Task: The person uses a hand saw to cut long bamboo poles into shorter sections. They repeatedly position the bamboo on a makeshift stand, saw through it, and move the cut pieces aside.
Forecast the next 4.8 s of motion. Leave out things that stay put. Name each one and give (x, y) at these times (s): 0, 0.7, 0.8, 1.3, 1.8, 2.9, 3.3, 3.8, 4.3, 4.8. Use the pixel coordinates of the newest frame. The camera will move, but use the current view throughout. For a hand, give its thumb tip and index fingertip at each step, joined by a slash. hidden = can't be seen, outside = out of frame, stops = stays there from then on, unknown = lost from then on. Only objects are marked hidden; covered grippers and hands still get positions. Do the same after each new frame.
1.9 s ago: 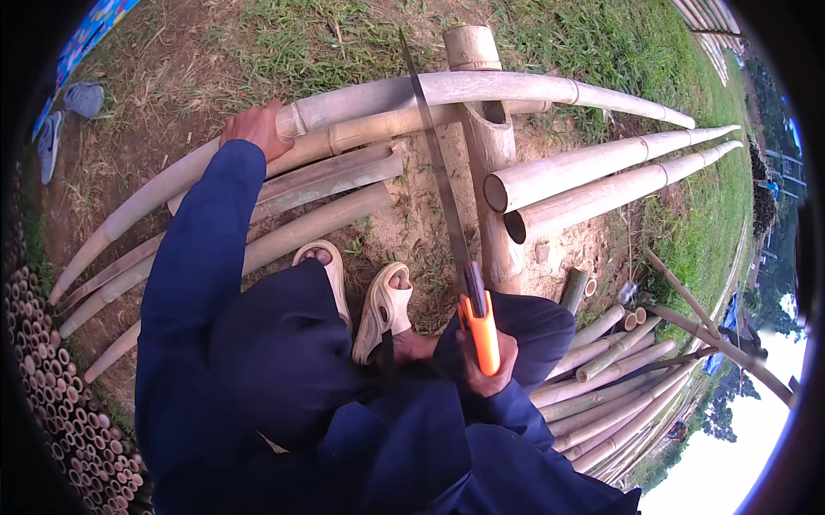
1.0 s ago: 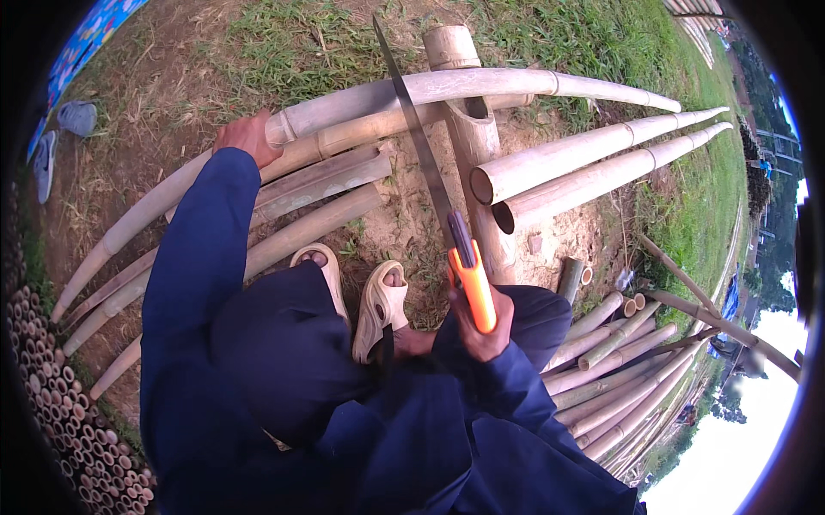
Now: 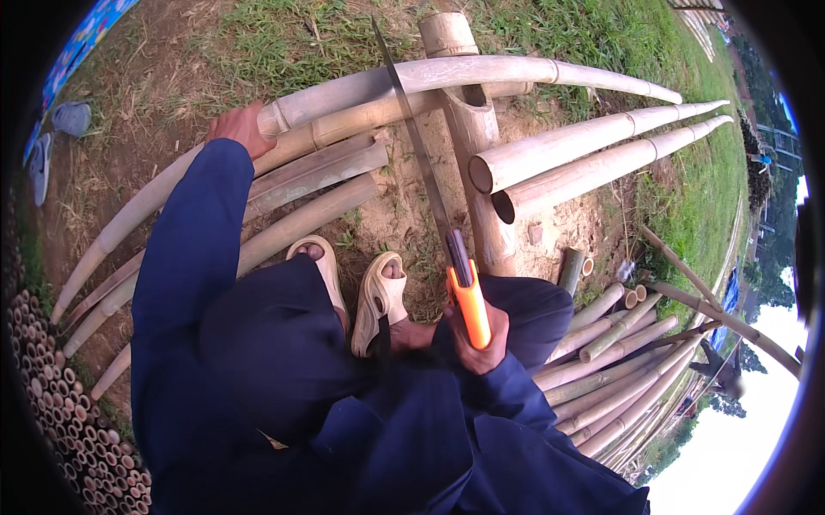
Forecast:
hand saw with orange handle: (445, 229) (424, 111) (419, 127) (421, 121) (407, 152) (448, 245) (445, 231) (409, 101) (418, 127) (417, 131)
right hand: (451, 305)/(451, 290) (423, 207)/(431, 214) (424, 206)/(431, 209) (425, 205)/(431, 203) (414, 236)/(420, 236) (449, 309)/(452, 287) (449, 298)/(450, 277) (407, 179)/(425, 182) (416, 225)/(426, 229) (423, 221)/(432, 229)

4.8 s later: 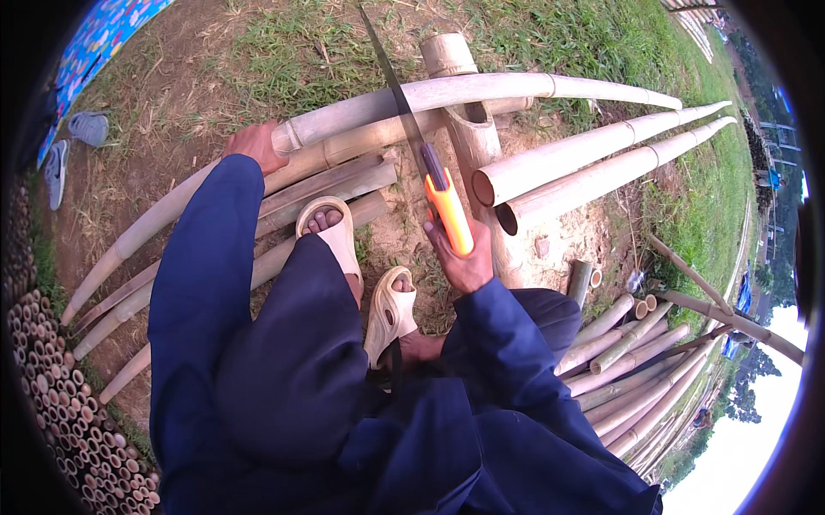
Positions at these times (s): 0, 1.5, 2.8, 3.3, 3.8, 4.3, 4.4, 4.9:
hand saw with orange handle: (420, 148) (461, 243) (454, 236) (438, 173) (450, 226) (431, 186) (442, 199) (462, 235)
long pale bamboo pole: (307, 129) (310, 132) (307, 130) (309, 142) (298, 174) (299, 170) (298, 174) (322, 195)
left hand: (283, 155)/(274, 131) (282, 161)/(274, 132) (281, 159)/(269, 132) (284, 169)/(272, 142) (280, 202)/(267, 174) (283, 197)/(269, 169) (281, 204)/(266, 173) (313, 222)/(292, 195)
right hand: (428, 233)/(437, 241) (461, 304)/(462, 294) (457, 304)/(457, 301) (447, 257)/(454, 257) (465, 306)/(468, 305) (454, 272)/(460, 266) (460, 292)/(465, 284) (475, 321)/(478, 313)

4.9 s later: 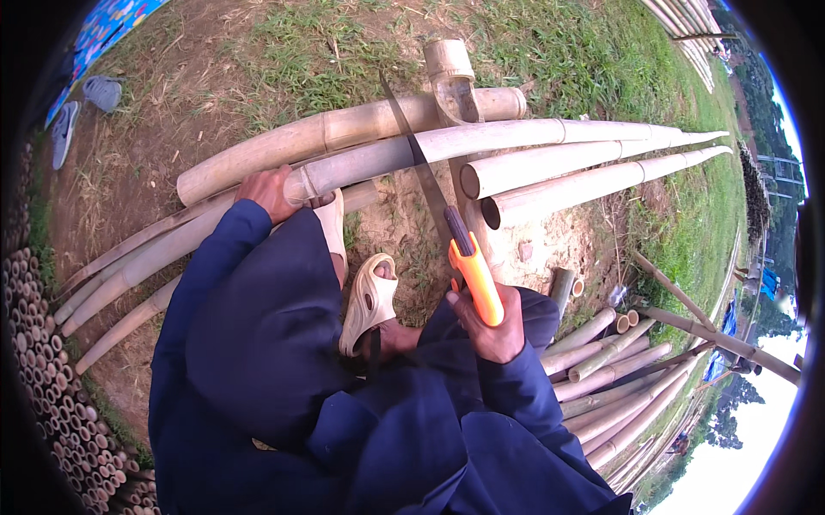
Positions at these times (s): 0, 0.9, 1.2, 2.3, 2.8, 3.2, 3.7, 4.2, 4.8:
hand saw with orange handle: (443, 216) (437, 204) (463, 288) (446, 204) (437, 199) (448, 233) (463, 271) (459, 250) (434, 152)
long pale bamboo pole: (316, 178) (312, 173) (308, 175) (313, 170) (309, 173) (310, 175) (297, 175) (294, 173) (295, 148)
left hand: (304, 202)/(288, 175) (295, 205)/(291, 177) (290, 204)/(292, 184) (300, 199)/(292, 163) (295, 201)/(286, 167) (298, 206)/(284, 168) (285, 203)/(273, 168) (273, 203)/(267, 166) (272, 179)/(267, 142)
right hand: (451, 300)/(455, 294) (445, 294)/(450, 294) (463, 350)/(466, 346) (453, 287)/(460, 288) (446, 280)/(451, 276) (457, 313)/(460, 304) (471, 336)/(472, 320) (470, 317)/(469, 305) (439, 240)/(442, 240)

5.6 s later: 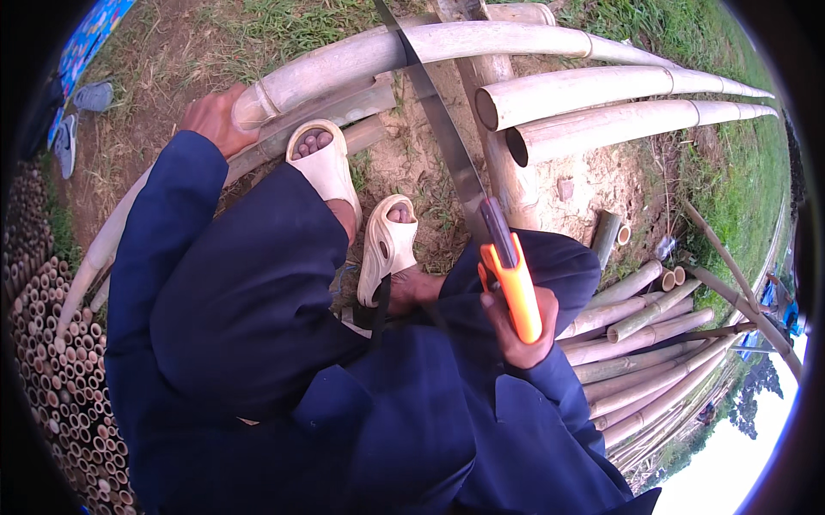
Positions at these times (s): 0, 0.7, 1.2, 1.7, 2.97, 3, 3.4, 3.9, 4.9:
hand saw with orange handle: (478, 206) (438, 70) (441, 71) (443, 76) (428, 87) (442, 119) (420, 42) (438, 94) (478, 207)
long pale bamboo pole: (271, 98) (279, 82) (288, 86) (291, 82) (295, 86) (297, 88) (300, 79) (298, 84) (282, 105)
left hand: (251, 127)/(250, 90) (260, 118)/(256, 75) (263, 120)/(258, 81) (266, 115)/(258, 80) (270, 124)/(270, 87) (271, 124)/(270, 89) (273, 118)/(274, 82) (274, 116)/(274, 83) (276, 127)/(274, 96)
right hand: (480, 280)/(480, 261) (453, 162)/(459, 167) (457, 167)/(461, 169) (456, 171)/(457, 173) (442, 182)/(450, 188) (453, 211)/(458, 213) (427, 140)/(441, 150) (449, 187)/(456, 189) (482, 281)/(481, 269)

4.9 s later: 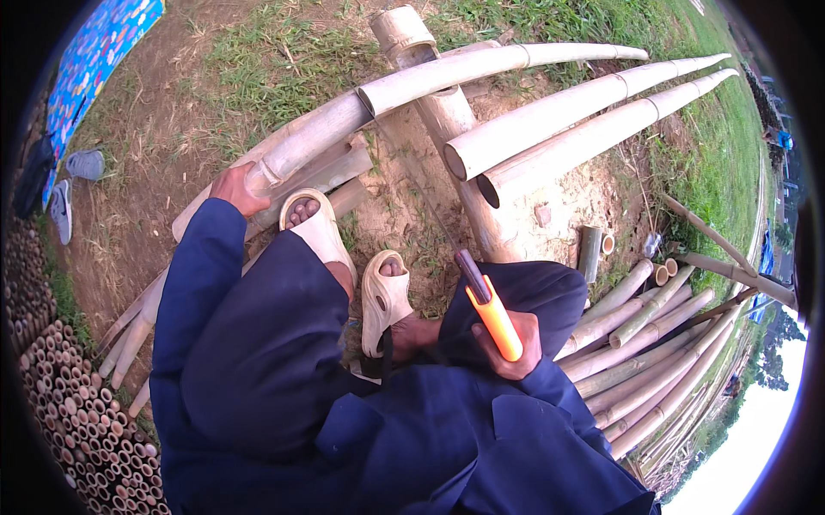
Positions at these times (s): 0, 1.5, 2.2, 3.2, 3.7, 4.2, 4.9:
hand saw with orange handle: (459, 254) (595, 294) (582, 246) (600, 282) stops
long pale bamboo pole: (268, 174) (285, 211) (331, 213) stops
shorter pale bamboo section: (496, 59) (496, 59) (496, 59) (501, 40) (644, 112) (667, 342) (598, 392)
left hand: (266, 197)/(260, 167) (301, 225)/(281, 196) (282, 218)/(265, 203) (292, 306)/(280, 264) (280, 281)/(272, 243) (268, 242)/(265, 214) (359, 112)/(350, 105)
right hand: (474, 319)/(472, 308) (576, 311)/(580, 310) (536, 304)/(538, 295) (444, 41)/(450, 58) (603, 86)/(592, 92) (599, 361)/(617, 344) (458, 477)/(487, 471)

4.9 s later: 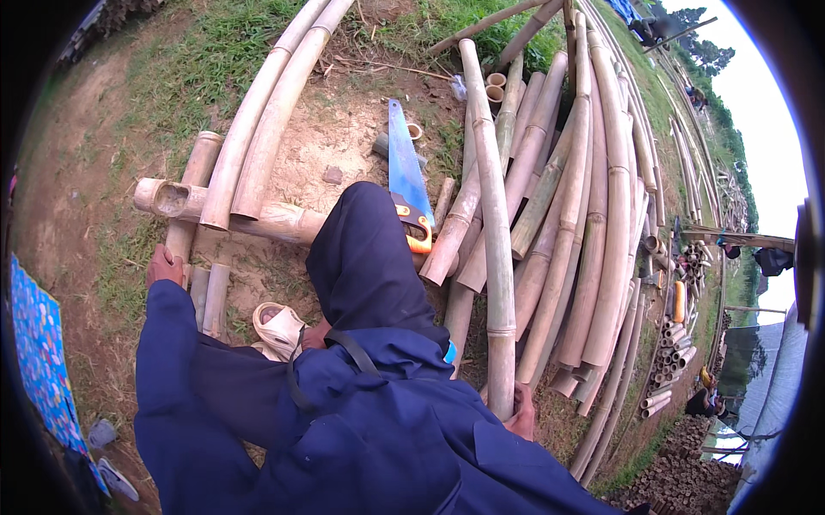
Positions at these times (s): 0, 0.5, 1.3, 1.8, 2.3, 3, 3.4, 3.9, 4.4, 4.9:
shorter pale bamboo section: (496, 225) (528, 229) (485, 161) stops
thin split bamboo strip: (167, 323) (167, 323) (167, 323) (167, 323) (167, 323) (176, 459) (182, 473) (231, 449) (234, 452) (262, 365)
left hand: (176, 260)/(168, 262) (159, 290)/(153, 291) (173, 361)/(174, 355) (204, 373)/(199, 374) (189, 376)/(177, 388) (204, 419)/(196, 419) (216, 433)/(205, 429) (249, 421)/(231, 416) (271, 424)/(259, 422) (250, 426)/(240, 422)
right hand: (485, 410)/(511, 382) (494, 411)/(518, 387) (458, 201)/(479, 171) (369, 242)/(373, 192) (375, 202)/(393, 166) (374, 214)/(375, 171) (246, 263)/(210, 239) (282, 251)/(260, 237) (285, 247)/(259, 239) (292, 264)/(294, 260)

